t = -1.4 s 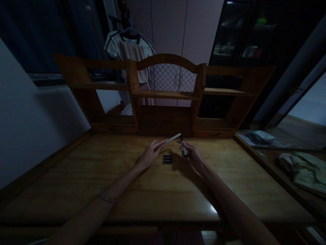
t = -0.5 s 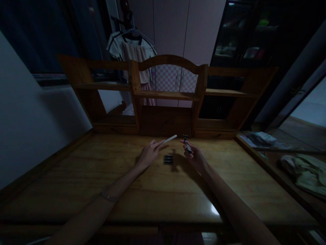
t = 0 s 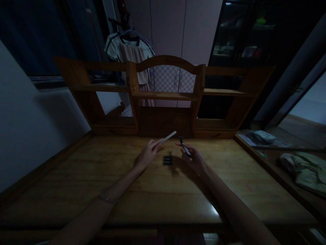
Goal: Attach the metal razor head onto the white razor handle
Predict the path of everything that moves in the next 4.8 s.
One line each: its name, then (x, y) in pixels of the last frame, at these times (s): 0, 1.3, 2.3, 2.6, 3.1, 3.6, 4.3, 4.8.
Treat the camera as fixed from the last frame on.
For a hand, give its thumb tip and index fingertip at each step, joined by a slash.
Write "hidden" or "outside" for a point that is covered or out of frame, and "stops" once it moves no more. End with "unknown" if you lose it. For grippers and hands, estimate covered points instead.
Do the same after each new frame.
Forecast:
left hand: (161, 145)/(163, 139) (157, 142)/(160, 139) (156, 142)/(158, 140) (158, 144)/(160, 144) (158, 144)/(160, 144) (157, 142)/(159, 143) (160, 145)/(163, 145) (158, 144)/(160, 144)

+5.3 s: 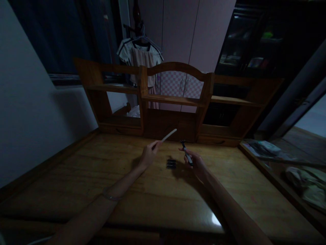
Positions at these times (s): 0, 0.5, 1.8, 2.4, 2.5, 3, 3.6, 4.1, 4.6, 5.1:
white toothbrush with dark bristles: (165, 138) (170, 145) (169, 142) (170, 149) (168, 145) (151, 157) (144, 177) (136, 190) stops
left hand: (161, 144)/(163, 143) (165, 147)/(166, 147) (166, 147)/(166, 143) (166, 151)/(166, 149) (165, 150)/(165, 148) (150, 155)/(148, 158) (155, 155)/(153, 157) (172, 158)/(173, 160) stops
right hand: (187, 150)/(181, 150) (186, 150)/(180, 150) (186, 152)/(187, 153) (189, 154)/(187, 151) (189, 154)/(187, 151) (190, 153)/(188, 148) (189, 154)/(188, 152) stops

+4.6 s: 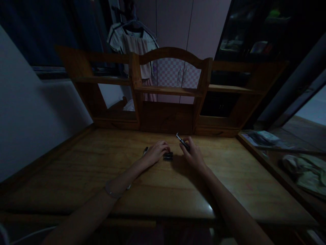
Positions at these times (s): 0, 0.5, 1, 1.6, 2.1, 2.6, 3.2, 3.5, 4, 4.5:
white and black razor handle: (183, 142) (182, 142) (182, 142) (185, 141) (176, 148) (177, 148) (176, 149) (176, 148) (175, 150) (176, 152)
metal razor head: (169, 153) (169, 153) (169, 153) (168, 142) (169, 143) (171, 146) (170, 146) (171, 146) (171, 148) (171, 150)
left hand: (168, 151)/(170, 153) (166, 150)/(169, 152) (168, 151)/(169, 151) (168, 143)/(167, 144) (167, 144)/(169, 140) (168, 147)/(172, 142) (169, 147)/(172, 142) (169, 147)/(172, 142) (170, 149)/(173, 143) (171, 151)/(173, 145)
right hand: (182, 145)/(182, 144) (182, 145)/(182, 145) (181, 146)/(181, 145) (183, 145)/(184, 144) (177, 150)/(180, 157) (178, 149)/(182, 158) (177, 149)/(182, 158) (177, 149)/(181, 158) (176, 151)/(180, 160) (177, 154)/(179, 162)

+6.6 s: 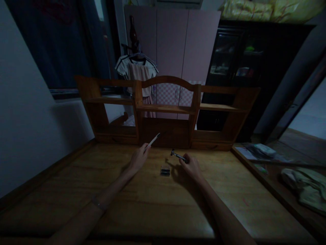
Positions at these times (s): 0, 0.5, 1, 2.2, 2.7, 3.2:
white toothbrush with dark bristles: (150, 144) (154, 153) (178, 160) (245, 183) (237, 182) (240, 199)
white and black razor handle: (180, 157) (183, 152) (205, 149) (250, 179) (250, 181) (251, 183)
metal razor head: (172, 152) (177, 145) (202, 140) (241, 172) (243, 174) (245, 175)
pair of spare razor cartridges: (165, 172) (165, 172) hidden (242, 188) stops
left hand: (150, 148)/(150, 147) (154, 155)/(154, 157) (176, 159)/(175, 163) (240, 188)/(236, 180) (231, 183)/(230, 174) (232, 184)/(231, 178)
right hand: (181, 159)/(183, 162) (185, 155)/(184, 158) (205, 152)/(202, 153) (254, 182)/(251, 181) (257, 186)/(255, 189) (257, 187)/(258, 193)

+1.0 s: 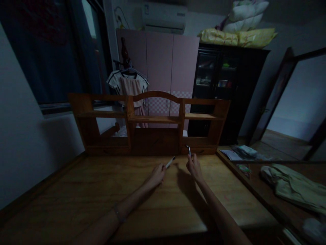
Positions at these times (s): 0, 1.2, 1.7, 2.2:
white toothbrush with dark bristles: (167, 166) (221, 180) (214, 180) (217, 194)
white and black razor handle: (190, 154) (228, 177) (228, 179) (229, 180)
metal razor head: (187, 146) (221, 172) (222, 174) (224, 174)
left hand: (165, 166)/(165, 169) (220, 185)/(217, 179) (213, 182)/(212, 175) (213, 183)/(213, 178)
right hand: (190, 156)/(188, 158) (231, 179)/(230, 179) (233, 182)/(233, 185) (233, 183)/(235, 189)

